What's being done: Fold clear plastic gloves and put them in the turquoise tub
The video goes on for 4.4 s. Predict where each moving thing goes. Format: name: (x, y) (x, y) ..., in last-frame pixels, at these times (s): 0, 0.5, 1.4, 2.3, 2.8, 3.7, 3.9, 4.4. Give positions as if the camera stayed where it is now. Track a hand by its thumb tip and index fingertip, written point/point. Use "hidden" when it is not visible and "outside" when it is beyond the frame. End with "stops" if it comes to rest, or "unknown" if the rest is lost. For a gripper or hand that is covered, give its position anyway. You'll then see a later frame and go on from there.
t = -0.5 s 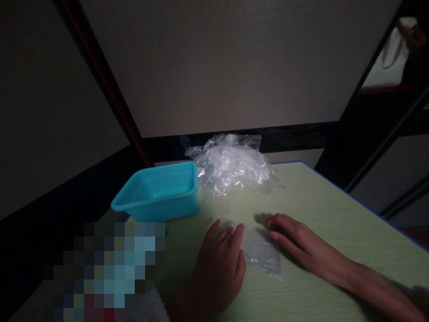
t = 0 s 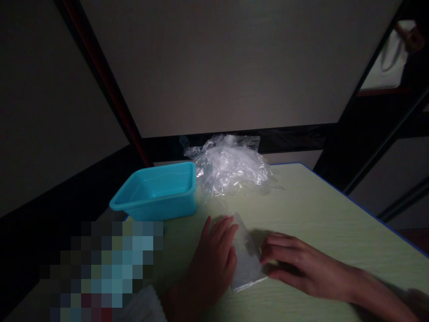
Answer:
clear plastic glove: (241, 253) (239, 249) (239, 246) (241, 251) (249, 256) (250, 253) (250, 248) (248, 248)
left hand: (228, 247)/(240, 229) (256, 293)/(258, 251) (260, 290)/(254, 259) (247, 275)/(254, 271) (248, 288)/(256, 275) (237, 264)/(243, 264) (238, 258)/(238, 271) (233, 247)/(236, 240)
right hand: (268, 273)/(265, 276) (266, 276)/(272, 285) (272, 265)/(271, 277) (264, 267)/(250, 262) (271, 268)/(257, 266) (272, 265)/(261, 270) (266, 253)/(268, 266) (257, 237)/(259, 243)

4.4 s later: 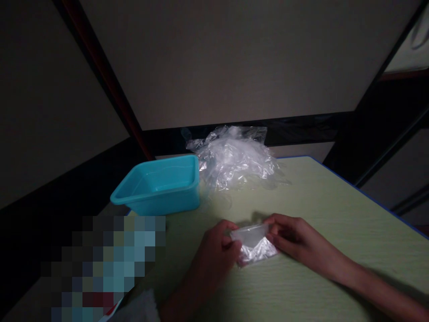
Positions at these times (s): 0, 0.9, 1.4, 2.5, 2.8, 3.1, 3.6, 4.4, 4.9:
left hand: (238, 243)/(241, 236) (234, 234)/(225, 214) (233, 232)/(225, 214) (224, 233)/(226, 212) (245, 257)/(252, 228) (255, 277)/(254, 235) (258, 279)/(256, 236) (257, 288)/(265, 246) (257, 288)/(257, 235)
right hand: (263, 233)/(266, 239) (263, 250)/(250, 229) (260, 285)/(245, 230) (261, 290)/(243, 233) (260, 286)/(249, 224) (261, 291)/(247, 226) (261, 291)/(248, 226) unknown

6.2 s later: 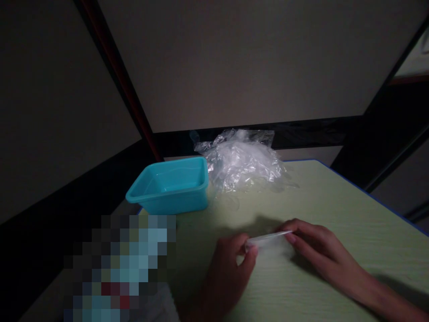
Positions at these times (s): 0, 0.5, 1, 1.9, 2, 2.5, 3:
left hand: (253, 247)/(255, 256) (258, 246)/(259, 245) (261, 245)/(261, 248) (261, 247)/(266, 236) (260, 248)/(264, 235) (259, 251)/(260, 229) (260, 249)/(256, 222)
right hand: (282, 232)/(280, 245) (278, 248)/(263, 235) (278, 253)/(258, 230) (275, 251)/(255, 223) (274, 253)/(255, 224) (273, 250)/(255, 220) (275, 248)/(257, 216)

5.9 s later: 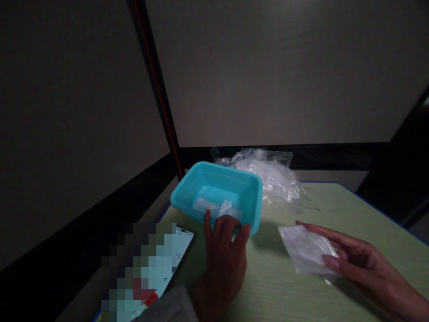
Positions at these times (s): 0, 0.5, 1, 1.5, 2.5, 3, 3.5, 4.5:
clear plastic glove: (310, 250) (343, 239) (241, 221) (236, 221) hidden hidden hidden (205, 202)
turquoise plastic tub: (219, 198) (257, 228) (256, 230) (255, 232) (253, 230) (253, 230) (252, 231) (207, 200)
left hand: (238, 230)/(250, 230) (289, 280)/(296, 285) (295, 287)/(302, 289) (297, 291)/(303, 287) (289, 284)/(298, 283) (292, 283)/(298, 281) (289, 282)/(296, 281) (233, 215)/(237, 212)
right hand: (318, 256)/(298, 228) (358, 245)/(335, 209) (253, 216)/(248, 212) (241, 215)/(239, 211) unknown

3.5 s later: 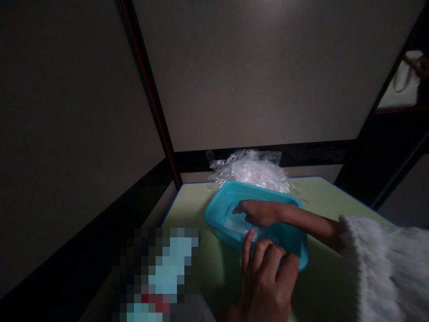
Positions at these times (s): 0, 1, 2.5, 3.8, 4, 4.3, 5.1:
turquoise plastic tub: (257, 224) (210, 201) stops
clear plastic glove: hidden hidden (279, 185) (258, 231) (263, 232) (288, 256) (305, 263)
left hand: (291, 262)/(296, 262) (236, 212)/(239, 210) (264, 246)/(276, 237) (256, 222)/(254, 219) (260, 225)/(255, 231) (276, 250)/(265, 250) (273, 241)/(260, 247)

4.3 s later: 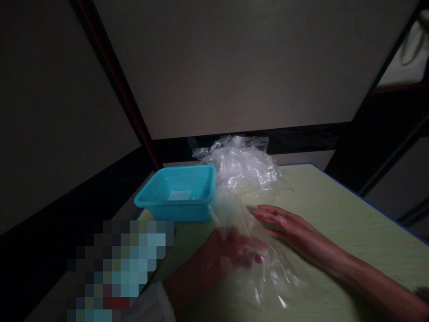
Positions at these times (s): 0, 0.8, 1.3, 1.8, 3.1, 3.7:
clear plastic glove: (258, 255) (279, 259) (271, 249) (265, 251) stops
left hand: (244, 248)/(235, 247) (246, 237)/(234, 242) (246, 238)/(249, 227) (245, 243)/(250, 225) (252, 256)/(257, 235) (249, 252)/(254, 227)
right hand: (274, 216)/(257, 211) (275, 223)/(277, 221) (277, 206)/(280, 211) (284, 201)/(290, 212) (280, 204)/(289, 218) (286, 197)/(291, 209)

